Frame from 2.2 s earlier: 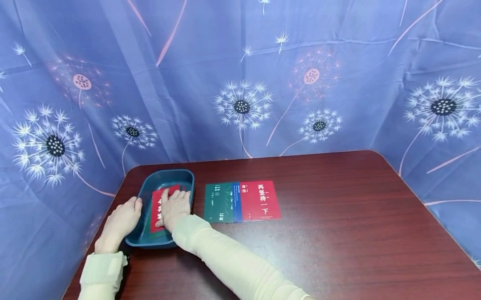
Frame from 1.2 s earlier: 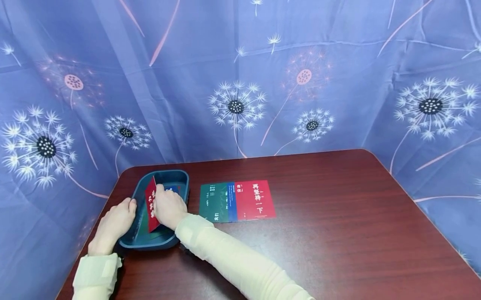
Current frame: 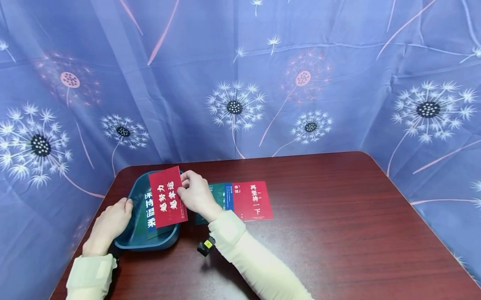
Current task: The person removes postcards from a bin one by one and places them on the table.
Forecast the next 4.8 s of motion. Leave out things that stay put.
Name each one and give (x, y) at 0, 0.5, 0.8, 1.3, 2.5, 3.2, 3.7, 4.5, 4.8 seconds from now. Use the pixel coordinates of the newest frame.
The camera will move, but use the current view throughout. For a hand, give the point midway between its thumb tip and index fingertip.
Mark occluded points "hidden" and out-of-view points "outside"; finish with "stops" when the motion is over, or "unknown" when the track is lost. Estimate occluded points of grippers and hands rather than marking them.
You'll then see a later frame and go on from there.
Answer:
red postcard with two columns of white text: (168, 197) (187, 193) (202, 190) (225, 188) (260, 198) stops
right hand: (180, 185) (201, 179) (216, 175) (240, 173) (273, 181) (273, 184) (276, 184) (273, 188) (271, 182)

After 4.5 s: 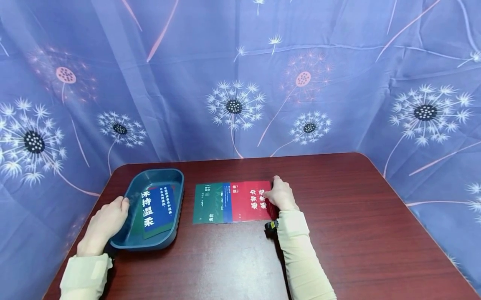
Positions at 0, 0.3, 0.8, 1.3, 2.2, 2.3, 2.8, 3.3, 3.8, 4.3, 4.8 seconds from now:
blue postcard with large white characters: (158, 208) (158, 208) (158, 208) (158, 208) (158, 208) (158, 208) (157, 206) (153, 207) (149, 210) (149, 209) (145, 209)
right hand: (271, 188) (270, 182) (246, 178) (213, 183) (161, 212) (160, 213) (152, 211) (153, 212) (151, 206) (156, 201) (154, 206)

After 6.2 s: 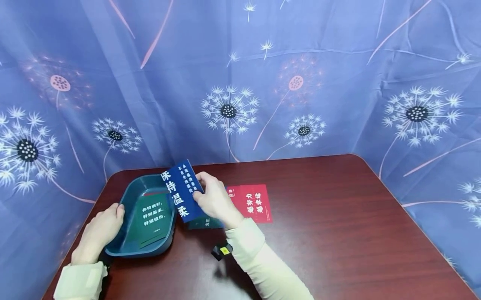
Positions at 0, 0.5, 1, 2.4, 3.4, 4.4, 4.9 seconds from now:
blue postcard with large white characters: (186, 192) (225, 188) (249, 192) (263, 200) (262, 202) stops
right hand: (195, 186) (236, 173) (259, 184) (273, 196) (275, 201) (256, 187) (228, 190)

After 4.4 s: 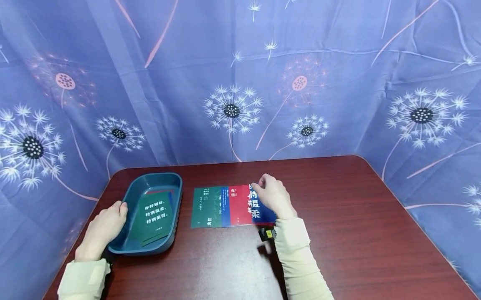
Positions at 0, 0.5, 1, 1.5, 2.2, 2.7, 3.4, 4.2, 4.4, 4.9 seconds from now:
green postcard with three rows of white text: (154, 215) (154, 215) (154, 215) (154, 215) (154, 215) (148, 216) (145, 216) (145, 214) (146, 211) (158, 197)
right hand: (258, 187) (231, 189) (201, 200) (159, 211) (150, 211) (152, 215) (155, 201) (154, 207) (154, 203) (170, 187)

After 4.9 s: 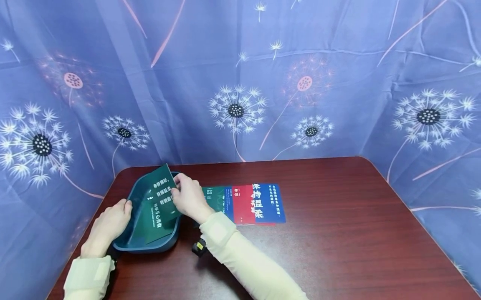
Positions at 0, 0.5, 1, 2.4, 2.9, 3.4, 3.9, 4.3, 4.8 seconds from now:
green postcard with three rows of white text: (163, 195) (200, 183) (237, 179) (277, 199) stops
right hand: (174, 186) (210, 176) (247, 170) (289, 190) (289, 192) (289, 192) (289, 189) (280, 181) (244, 188)

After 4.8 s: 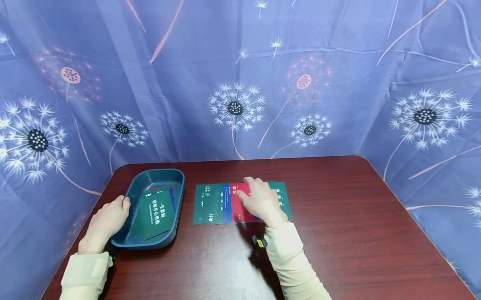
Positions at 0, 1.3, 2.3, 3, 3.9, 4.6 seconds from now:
green postcard with vertical white text: (157, 214) (157, 214) (149, 215) (150, 209) (152, 205) (198, 182)
right hand: (243, 186) (153, 212) (154, 206) (160, 197) (162, 198) (206, 174)

